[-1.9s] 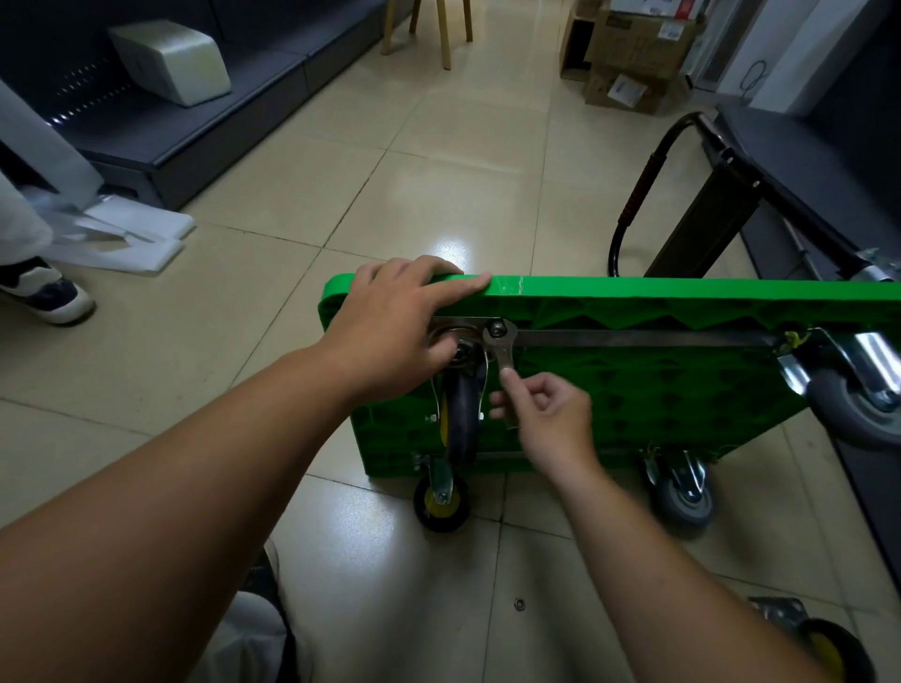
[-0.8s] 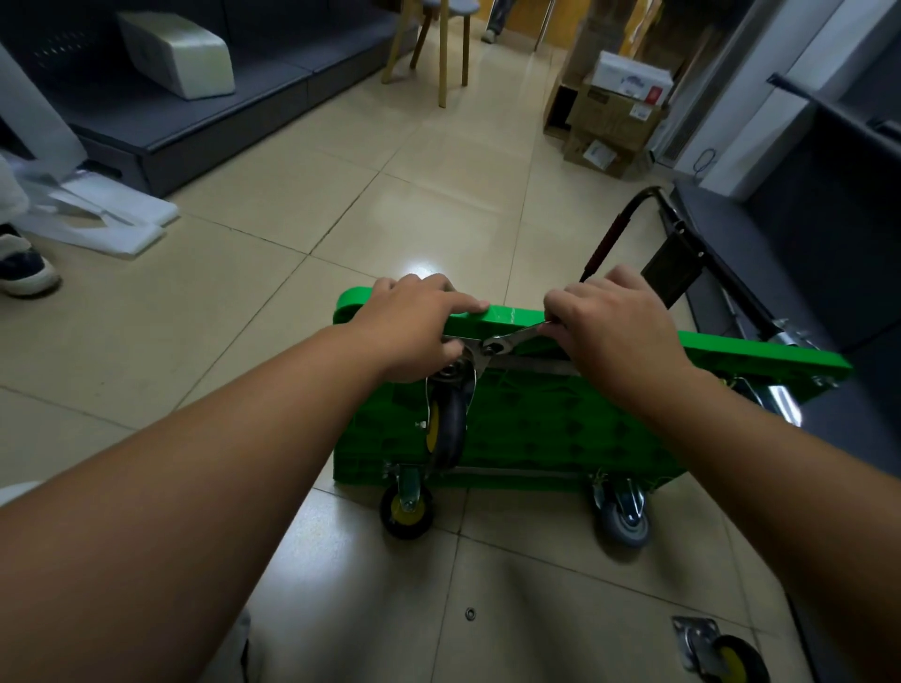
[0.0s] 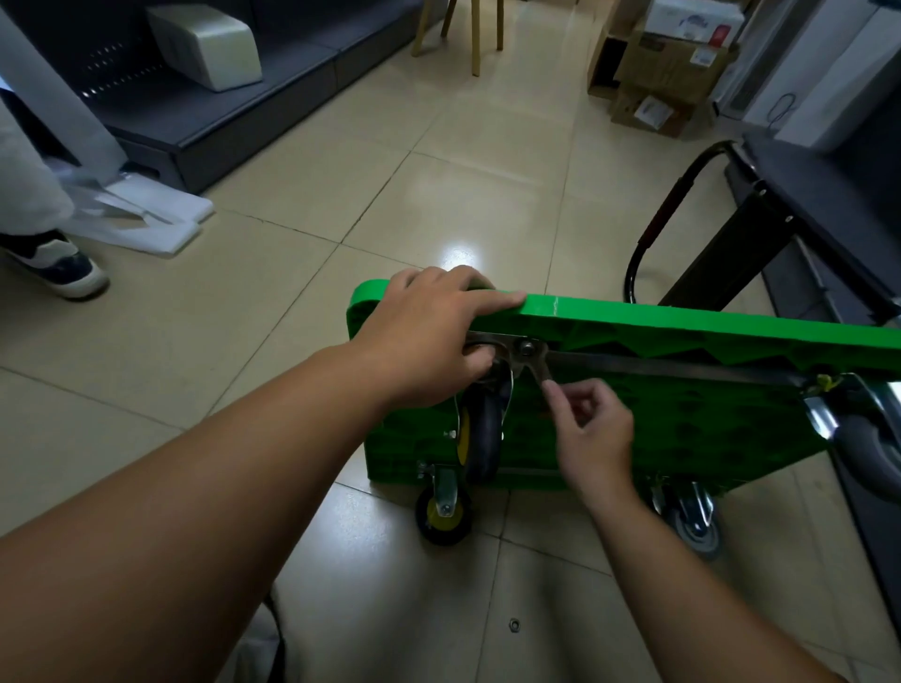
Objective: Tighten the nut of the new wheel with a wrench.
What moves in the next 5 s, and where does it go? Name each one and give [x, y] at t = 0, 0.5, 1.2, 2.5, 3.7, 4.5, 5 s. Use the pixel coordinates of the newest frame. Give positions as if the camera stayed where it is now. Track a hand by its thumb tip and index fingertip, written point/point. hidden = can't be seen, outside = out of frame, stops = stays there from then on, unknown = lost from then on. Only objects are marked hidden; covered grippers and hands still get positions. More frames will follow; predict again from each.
silver open-end wrench: [549, 387] [583, 512] [587, 342] [584, 462] [515, 397] [588, 340] [590, 343]
right hand: [543, 389]/[549, 397] [588, 520]/[606, 522] [592, 333]/[614, 330] [586, 469]/[601, 475] [508, 400]/[492, 423] [599, 337]/[622, 335] [602, 338]/[634, 343]

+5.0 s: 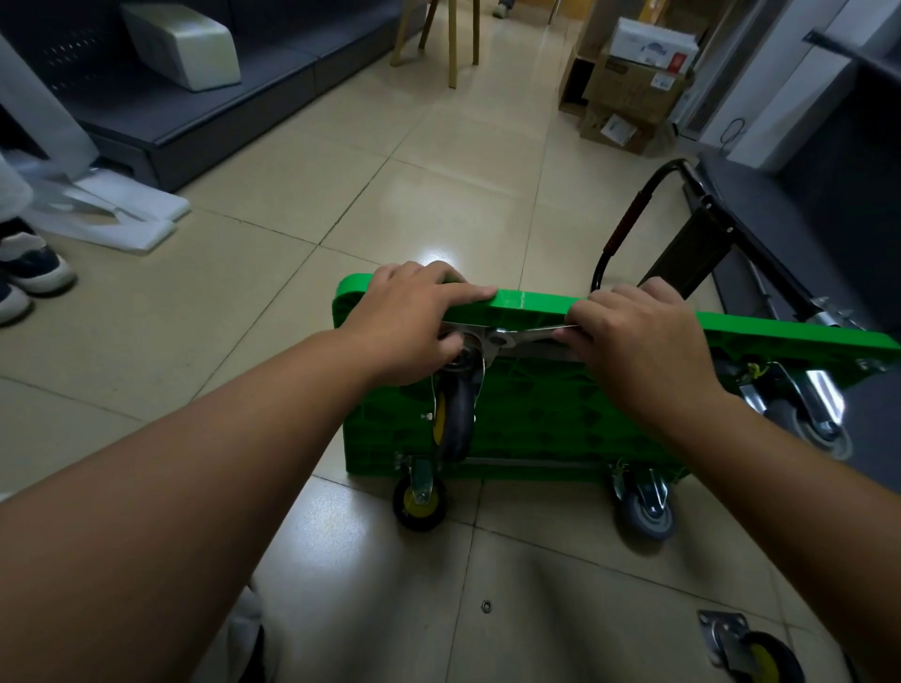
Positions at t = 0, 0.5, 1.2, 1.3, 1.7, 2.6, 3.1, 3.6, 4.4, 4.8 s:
silver open-end wrench: [552, 332] [509, 379] [556, 352] [554, 321] [549, 326] [531, 490] [551, 311] [544, 313] [489, 387] [559, 434]
right hand: [562, 327]/[589, 332] [504, 380]/[501, 412] [567, 353]/[592, 348] [563, 323]/[589, 315] [561, 325]/[592, 318] [535, 488]/[566, 501] [559, 313]/[594, 298] [536, 313]/[576, 289] [483, 390]/[475, 423] [552, 430]/[593, 441]

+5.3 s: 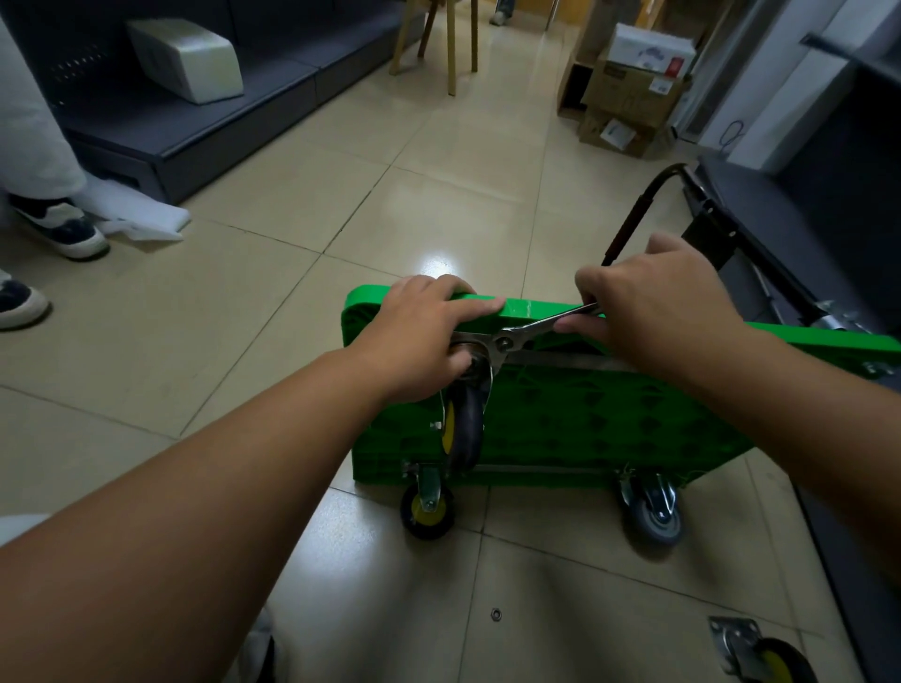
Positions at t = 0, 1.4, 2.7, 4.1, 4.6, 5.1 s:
silver open-end wrench: [558, 323] [508, 387] [559, 330] [569, 495] [511, 538] [516, 538]
left hand: [469, 340]/[502, 286] [469, 343]/[501, 285] [470, 339]/[502, 284] [454, 374]/[491, 296] [445, 358]/[484, 294] [444, 355]/[484, 293]
right hand: [545, 320]/[591, 299] [500, 386]/[488, 430] [556, 326]/[599, 307] [566, 508]/[571, 525] [514, 569]/[508, 573] [516, 580]/[525, 581]

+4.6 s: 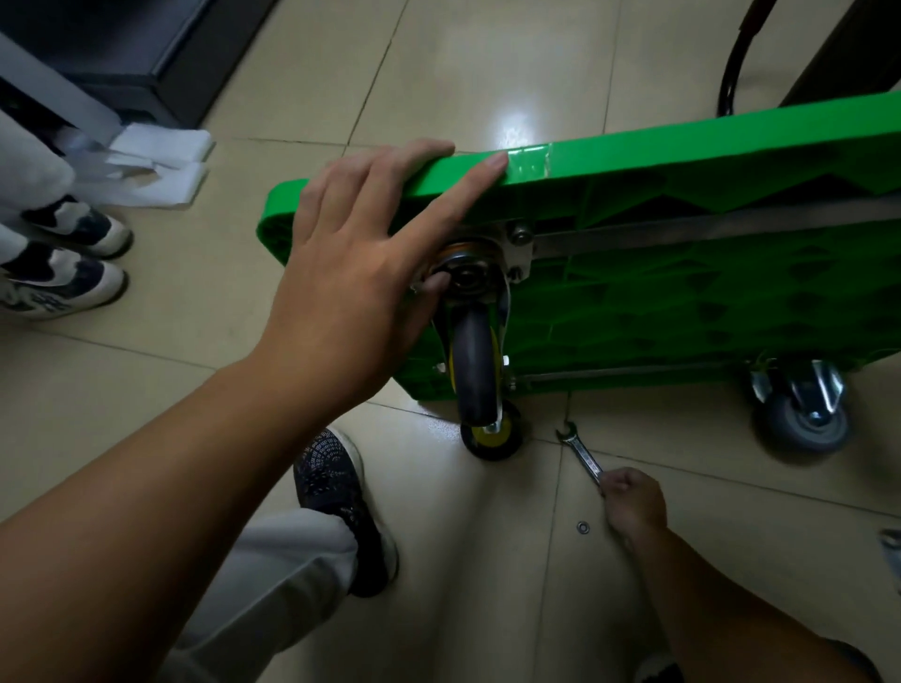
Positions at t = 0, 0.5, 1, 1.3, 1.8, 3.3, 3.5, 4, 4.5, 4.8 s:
small steel hex nut: [583, 528] [583, 528] [581, 529] [563, 443] [535, 281] [522, 265] [522, 264] [523, 270] stops
left hand: [434, 271]/[469, 149] [432, 267]/[469, 149] [436, 267]/[470, 145] [438, 263]/[481, 126] [460, 230]/[510, 93] [458, 242]/[504, 111] [459, 244]/[503, 112] [461, 246]/[502, 118] [456, 253]/[490, 140] [443, 252]/[484, 136]
right hand: [605, 482]/[597, 487] [608, 492]/[619, 494] [572, 530]/[583, 530] [565, 423]/[578, 421] [526, 289]/[547, 291] [524, 273]/[530, 291] [525, 274]/[525, 295] [529, 280]/[509, 312] [590, 449]/[605, 449] [595, 506]/[620, 486]

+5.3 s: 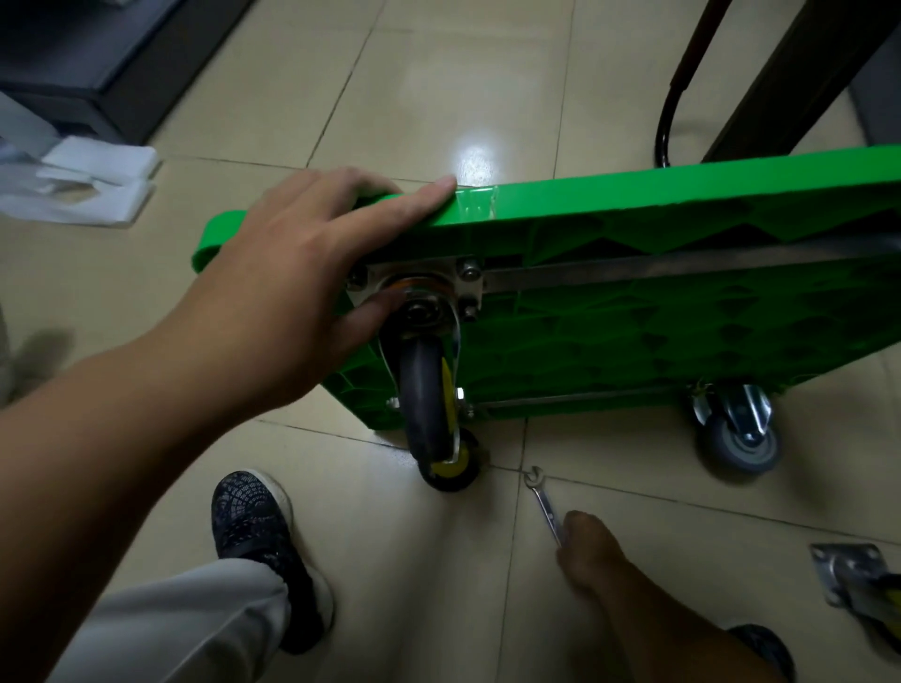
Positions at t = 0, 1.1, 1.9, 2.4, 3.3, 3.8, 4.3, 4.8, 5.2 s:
silver open-end wrench: [550, 514] [627, 306] [538, 299] [505, 353] [536, 314] [465, 377] [550, 326] [536, 310] [462, 381]
left hand: [395, 289]/[433, 174] [415, 266]/[452, 123] [424, 283]/[469, 156] [424, 284]/[469, 162] [422, 282]/[468, 158] [422, 284]/[468, 158] [426, 283]/[471, 155] [428, 281]/[469, 157] [422, 287]/[468, 166]
right hand: [562, 547]/[563, 537] [639, 309]/[669, 337] [575, 302]/[597, 310] [515, 369]/[504, 369] [563, 303]/[586, 302] [477, 378]/[466, 411] [575, 321]/[599, 313] [558, 308]/[585, 310] [462, 384]/[446, 413]

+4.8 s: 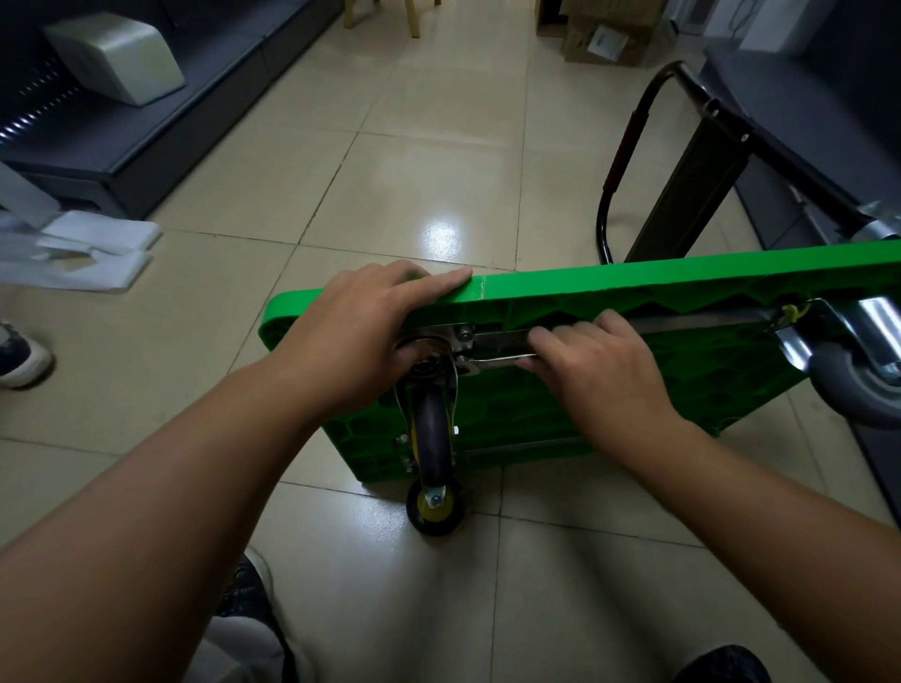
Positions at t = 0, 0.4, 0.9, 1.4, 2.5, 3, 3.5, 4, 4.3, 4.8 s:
silver open-end wrench: [514, 360] [455, 417] [527, 397] [522, 364] [518, 345] [517, 376] [488, 455] [525, 348] [518, 349] [513, 377]
right hand: [528, 361]/[548, 363] [452, 427]/[439, 451] [543, 403]/[562, 394] [541, 375]/[561, 380] [566, 350]/[559, 333] [523, 382]/[546, 393] [489, 457]/[489, 485] [529, 343]/[541, 333] [517, 342]/[535, 330] [518, 387]/[533, 408]

